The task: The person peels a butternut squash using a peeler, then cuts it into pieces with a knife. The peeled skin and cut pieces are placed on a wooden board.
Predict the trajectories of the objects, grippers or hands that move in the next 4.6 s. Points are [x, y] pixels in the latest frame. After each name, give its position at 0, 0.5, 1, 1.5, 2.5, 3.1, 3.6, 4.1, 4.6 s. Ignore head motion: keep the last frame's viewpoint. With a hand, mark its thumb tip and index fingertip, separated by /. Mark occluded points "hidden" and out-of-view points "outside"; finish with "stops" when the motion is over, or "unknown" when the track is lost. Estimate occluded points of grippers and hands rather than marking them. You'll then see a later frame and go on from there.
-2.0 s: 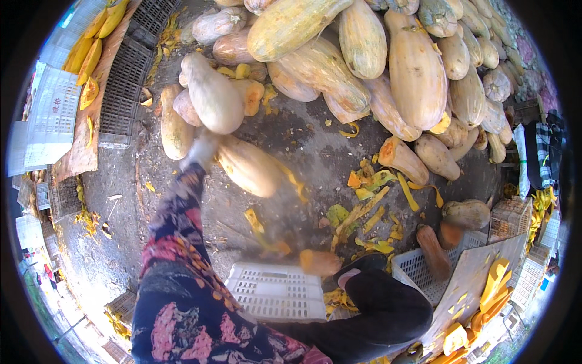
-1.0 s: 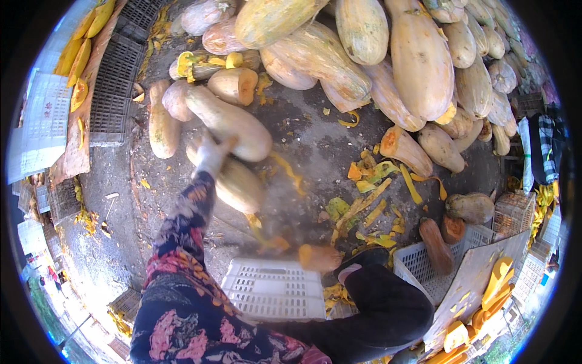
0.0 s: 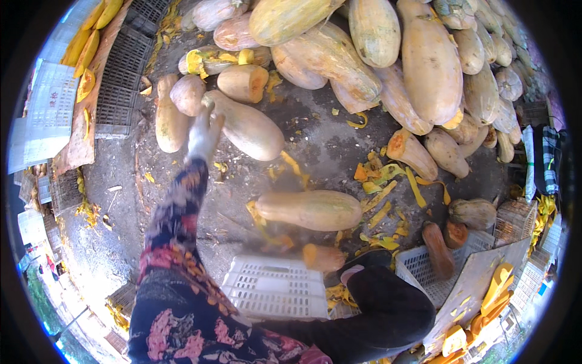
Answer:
large pale butternut squash: [247, 127] [249, 139] [223, 149] [227, 152] [317, 203] [335, 196] [331, 192] [445, 236] [452, 337]
left hand: [223, 121]/[215, 108] [224, 132]/[229, 112] [218, 119]/[194, 116] [227, 132]/[207, 115] [294, 205]/[293, 164] [327, 207]/[344, 176] [259, 156]/[260, 156] [309, 133]/[326, 130] [489, 296]/[495, 278]
right hand: [412, 342]/[414, 344] [408, 346]/[418, 345] [410, 348]/[421, 346] [408, 347]/[417, 349] [411, 346]/[427, 340] [401, 243]/[407, 226] [347, 201]/[348, 194] [424, 245]/[437, 221] outside/[420, 344]

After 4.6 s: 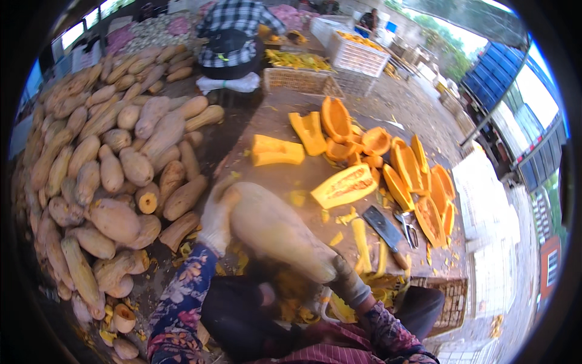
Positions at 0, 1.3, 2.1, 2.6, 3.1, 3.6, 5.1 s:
large pale butternut squash: [277, 229] [305, 233] [326, 205] [324, 203] [319, 204] stops
squash half with seeds: [346, 186] [451, 244] stops
metal peeler: [410, 233] [410, 233] [407, 221] [405, 222] [414, 231] [406, 238] [356, 171]
left hand: [235, 193]/[232, 181] [303, 211]/[286, 180] [337, 181]/[310, 155] [339, 214]/[298, 194] [333, 215]/[293, 200] [334, 215]/[294, 199] [326, 221]/[293, 206]
right hand: [338, 256]/[318, 247] [463, 237]/[462, 235] [400, 235]/[407, 221] [401, 232]/[405, 221] [408, 244]/[415, 231] [402, 248]/[411, 236] [357, 180]/[350, 183]

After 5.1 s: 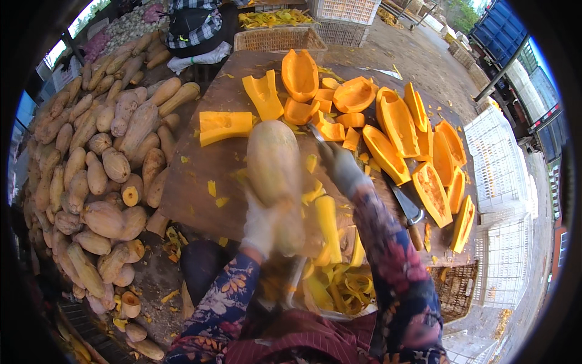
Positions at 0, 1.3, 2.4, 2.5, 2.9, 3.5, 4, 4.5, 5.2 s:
metal peeler: [317, 136] [310, 184] [330, 261] [337, 214] [310, 192] [298, 147] [319, 213] [307, 210] [296, 151]
right hand: [321, 147]/[319, 151] [304, 199]/[309, 186] [318, 280]/[319, 264] [326, 232]/[329, 221] [306, 210]/[310, 199] [302, 165]/[309, 157] [318, 236]/[324, 214] [302, 234]/[310, 212] [298, 173]/[308, 159]

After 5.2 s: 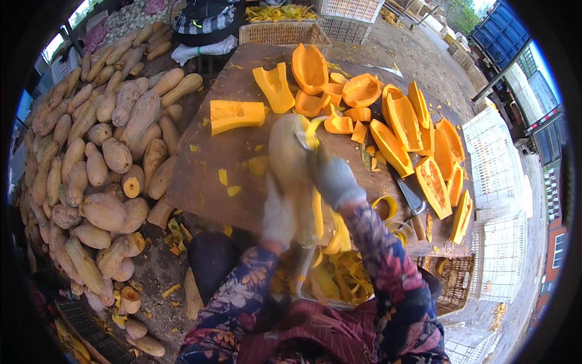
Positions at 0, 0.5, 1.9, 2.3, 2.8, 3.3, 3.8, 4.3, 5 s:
large pale butternut squash: [296, 175] [296, 175] [295, 175] [293, 175] [290, 173] [280, 186] [286, 185] stops
metal peeler: [305, 143] [320, 150] [329, 211] [315, 231] [334, 261] [271, 126] [336, 241] [310, 190] [297, 142]
left hand: [296, 191]/[271, 170] [291, 184]/[267, 172] [287, 181]/[265, 169] [288, 181]/[266, 170] [307, 213]/[277, 187] [289, 215]/[281, 200] stops
right hand: [310, 163]/[319, 150] [328, 167]/[333, 164] [334, 221]/[334, 208] [317, 240]/[326, 215] [335, 272]/[335, 255] [279, 130]/[288, 132] [337, 250]/[336, 237] [320, 209]/[321, 202] [307, 163]/[305, 157]

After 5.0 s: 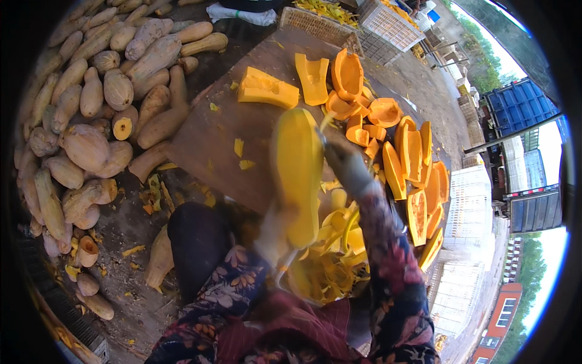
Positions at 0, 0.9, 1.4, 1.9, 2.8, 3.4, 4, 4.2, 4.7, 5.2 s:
metal peeler: [322, 138] [327, 233] [312, 113] [335, 256] [329, 172] [324, 156] [320, 142] [320, 138] [321, 131] [342, 206]
left hand: [293, 205]/[287, 189] [300, 203]/[295, 187] [298, 201]/[288, 183] [298, 202]/[293, 188] [299, 201]/[297, 187] [293, 199]/[298, 189] [287, 212]/[302, 210] stops
right hand: [326, 161]/[322, 154] [327, 247]/[328, 230] [318, 127]/[324, 125] [333, 270]/[333, 254] [338, 194]/[341, 180] [312, 298]/[314, 283] [322, 162]/[326, 155] [312, 282]/[312, 263] [326, 146]/[325, 146] [342, 224]/[343, 214]

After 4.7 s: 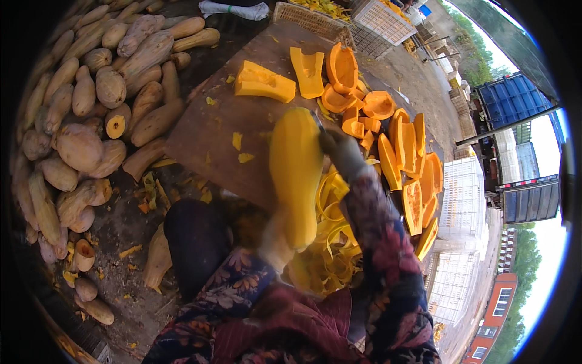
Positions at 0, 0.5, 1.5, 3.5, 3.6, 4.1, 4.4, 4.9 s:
metal peeler: [318, 124] [341, 197] [315, 130] [344, 246] [342, 235] [317, 137] stops
right hand: [323, 138]/[322, 138] [341, 215]/[342, 205] [323, 149]/[323, 149] [345, 261]/[346, 251] [345, 247]/[346, 236] [319, 160]/[326, 146] [319, 273]/[320, 255] [319, 159]/[325, 144]

